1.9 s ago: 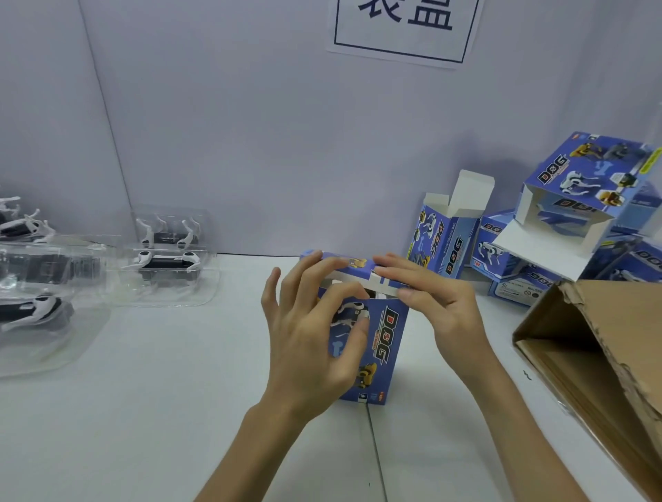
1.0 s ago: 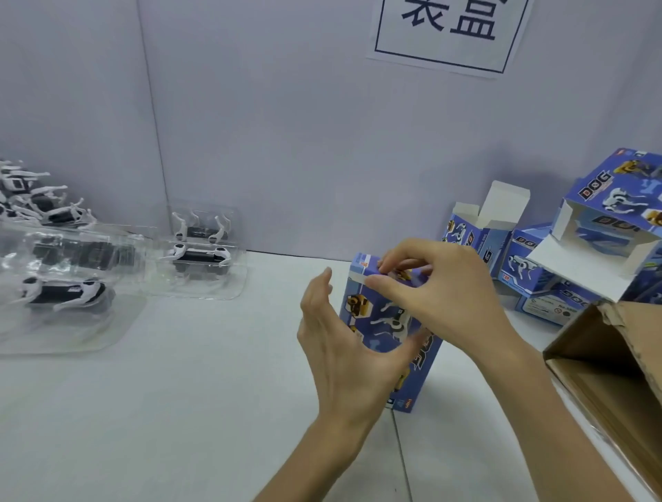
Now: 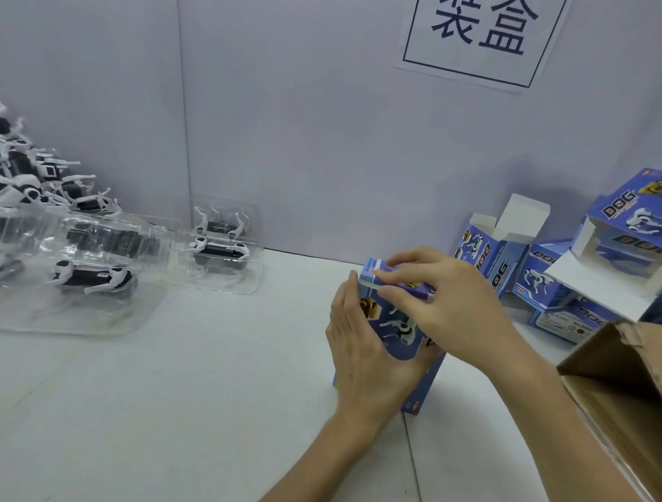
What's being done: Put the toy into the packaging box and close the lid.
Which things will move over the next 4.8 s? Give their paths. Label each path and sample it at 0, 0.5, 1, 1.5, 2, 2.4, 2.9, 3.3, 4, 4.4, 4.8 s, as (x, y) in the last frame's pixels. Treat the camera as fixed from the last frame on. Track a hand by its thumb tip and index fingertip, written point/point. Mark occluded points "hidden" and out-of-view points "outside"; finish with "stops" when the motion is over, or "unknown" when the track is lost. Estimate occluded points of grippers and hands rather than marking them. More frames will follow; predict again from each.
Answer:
blue DOG toy box: (395, 333) (395, 340) (404, 336) (406, 338) (422, 341) (409, 327) (418, 327) outside hidden hidden hidden
blue DOG toy box: (629, 220) (629, 220) (629, 220) (629, 220) (629, 220) (629, 220) (629, 220) (629, 220) (629, 220) outside (536, 279)
left hand: (439, 337)/(365, 269) (362, 289)/(369, 278) (372, 292)/(372, 271) (371, 294)/(374, 281) (405, 325)/(379, 277) (429, 361)/(424, 291) (395, 364)/(423, 315) (380, 336)/(382, 291) (392, 365)/(398, 330) (385, 360)/(390, 331) (371, 351)/(359, 316)
right hand: (383, 286)/(374, 277) (394, 292)/(380, 275) (445, 313)/(440, 295) (442, 314)/(435, 297) (481, 313)/(472, 307) (494, 306)/(462, 302) (491, 324)/(450, 337) outside (639, 353)/outside outside (471, 319)/(504, 257)

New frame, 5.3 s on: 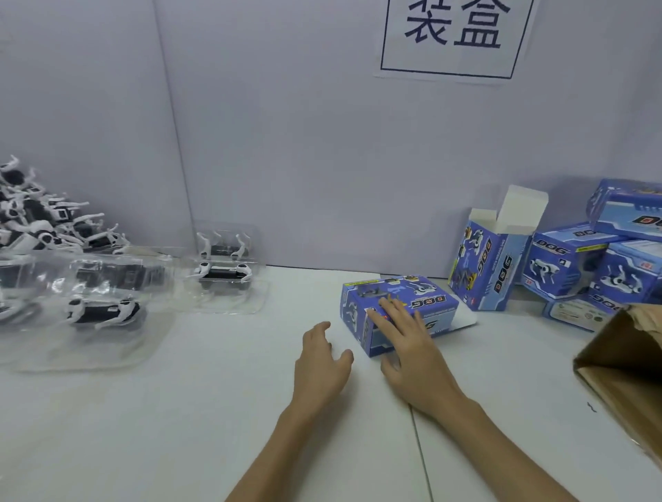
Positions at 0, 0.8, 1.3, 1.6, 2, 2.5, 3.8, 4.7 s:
blue DOG toy box: (399, 311) (413, 308) (438, 290) (441, 291) (450, 285) (462, 281) (298, 270) (307, 284)
toy robot dog in clear tray: (222, 275) (284, 298) (365, 342) stops
toy robot dog in clear tray: (114, 275) (114, 275) (122, 274) (156, 279) (296, 267) (284, 344) hidden hidden
toy robot dog in clear tray: (103, 313) (103, 313) (103, 313) (140, 325) (239, 303) (269, 298) stops
left hand: (345, 346)/(327, 316) (297, 324)/(300, 314) (163, 281)/(121, 233) (177, 306)/(141, 287) (324, 296)/(289, 282) (335, 426)/(283, 378) (300, 308)/(306, 306) (312, 305)/(329, 300)
right hand: (386, 352)/(370, 305) (425, 334)/(420, 304) (444, 320)/(453, 292) (446, 317)/(456, 291) (460, 317)/(470, 289) (467, 312)/(480, 283) (381, 324)/(389, 286) (388, 330)/(383, 329)

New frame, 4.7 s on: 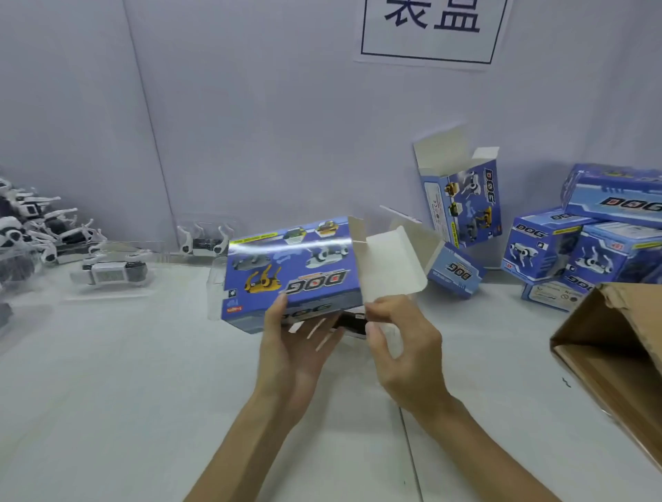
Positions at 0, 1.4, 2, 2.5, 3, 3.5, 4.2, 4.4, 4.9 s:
blue DOG toy box: (293, 272) (334, 275) (331, 246) (296, 274) (237, 274) (224, 273) (243, 267) (274, 268) (295, 271)
toy robot dog in clear tray: (352, 324) (352, 324) (352, 324) (352, 324) (352, 324) (364, 330) (363, 304) (375, 320) (349, 281)
left hand: (297, 293)/(315, 287) (285, 290)/(306, 281) (303, 299)/(286, 264) (298, 297)/(284, 267) (197, 289)/(267, 284) (186, 292)/(251, 286) (244, 282)/(259, 267) (283, 292)/(264, 266) (266, 283)/(308, 299)
right hand: (373, 315)/(368, 314) (408, 313)/(394, 301) (429, 297)/(415, 266) (386, 311)/(382, 296) (358, 351)/(369, 317) (391, 333)/(404, 316) (409, 310)/(409, 297) (380, 316)/(386, 300) (404, 309)/(410, 257)

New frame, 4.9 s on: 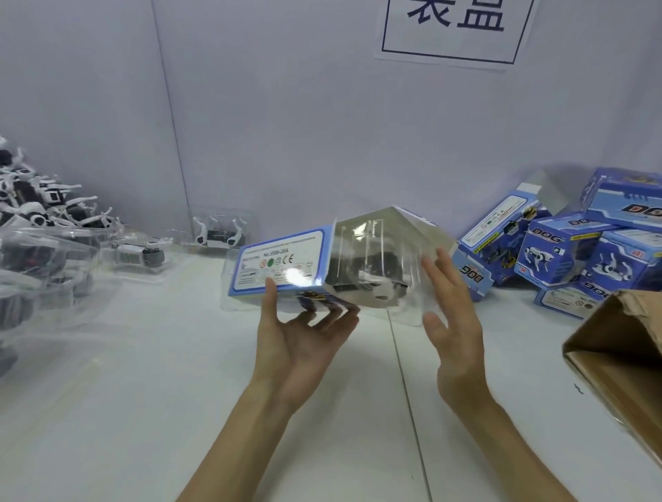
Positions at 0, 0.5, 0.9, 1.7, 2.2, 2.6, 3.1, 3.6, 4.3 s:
blue DOG toy box: (310, 264) (383, 298) (423, 305) (387, 346) (388, 347) (385, 346) (387, 348) (387, 350) (387, 356)
toy robot dog in clear tray: (378, 271) (388, 293) (429, 264) (378, 289) (380, 287) (382, 285) (386, 286) (383, 286) (394, 290)
left hand: (283, 275)/(321, 292) (317, 291)/(395, 331) (355, 312)/(342, 278) (386, 335)/(338, 271) (370, 313)/(367, 274) (366, 299)/(364, 298) (368, 298)/(363, 300) (366, 298)/(361, 299) (347, 300)/(398, 292)
right hand: (418, 306)/(426, 254) (387, 349)/(402, 303) (439, 301)/(472, 263) (354, 237)/(389, 256) (366, 279)/(362, 295) (424, 250)/(453, 217) (418, 269)/(411, 260) (402, 287)/(411, 261) (436, 300)/(414, 257)

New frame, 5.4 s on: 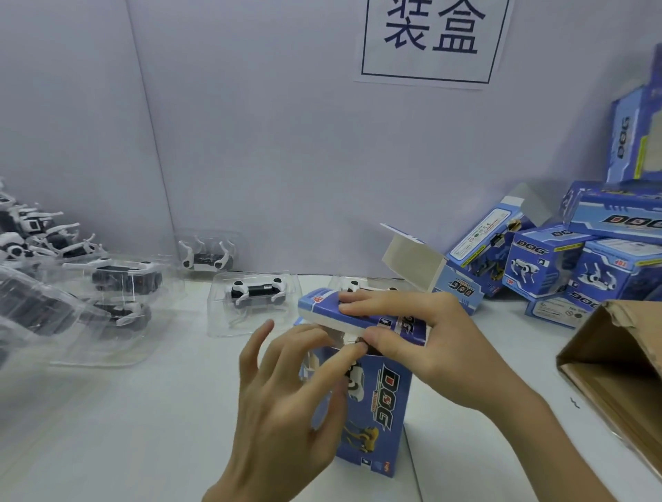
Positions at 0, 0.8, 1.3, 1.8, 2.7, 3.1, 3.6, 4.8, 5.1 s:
blue DOG toy box: (362, 383) (360, 386) (355, 382) (348, 377) (342, 381) (374, 381) (339, 360) hidden hidden
blue DOG toy box: hidden hidden hidden hidden hidden hidden outside outside (491, 340)
left hand: (338, 375)/(355, 339) (357, 365)/(351, 336) (366, 357)/(377, 331) (367, 353)/(371, 335) (333, 337)/(332, 322) (357, 411)/(335, 326) (326, 407)/(337, 336) (340, 402)/(333, 346) (351, 407)/(342, 350)
right hand: (363, 328)/(344, 306) (393, 341)/(352, 314) (385, 334)/(368, 320) (378, 349)/(356, 316) (369, 350)/(357, 330) (429, 340)/(413, 317) (430, 325)/(392, 352) (618, 348)/(631, 330) (470, 299)/(467, 261)

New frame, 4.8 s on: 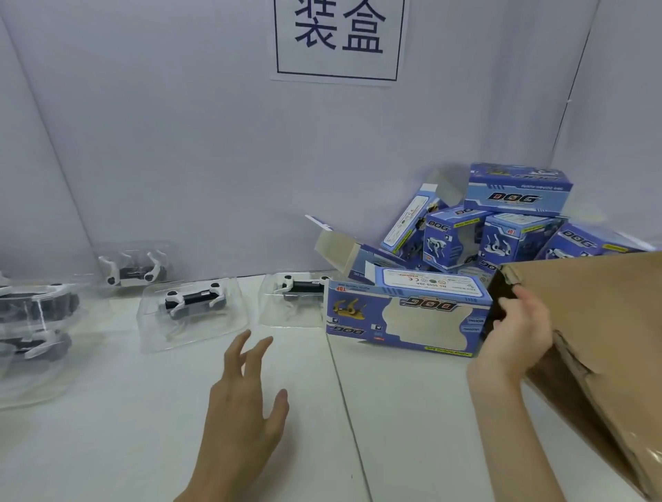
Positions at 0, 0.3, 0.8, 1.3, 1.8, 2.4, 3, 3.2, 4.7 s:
blue DOG toy box: (408, 313) (408, 311) (396, 329) (279, 305) (201, 328) (199, 328) (221, 331) (245, 334) (283, 376)
toy robot dog in clear tray: (302, 288) (302, 288) (302, 288) (302, 288) (302, 288) (308, 298) (332, 316) (354, 267) (306, 248)
left hand: (283, 392)/(270, 340) (294, 394)/(281, 343) (295, 383)/(275, 340) (271, 360)/(171, 312) (241, 349)/(144, 318) (235, 346)/(141, 316) (250, 358)/(167, 304) (272, 375)/(199, 300) (252, 402)/(272, 323)
right hand: (504, 302)/(513, 285) (388, 277)/(384, 244) (358, 305)/(347, 260) (305, 292)/(330, 279) (299, 324)/(318, 270) (325, 326)/(326, 311) (340, 337)/(338, 317) (376, 287)/(375, 283) (349, 284)/(319, 294)

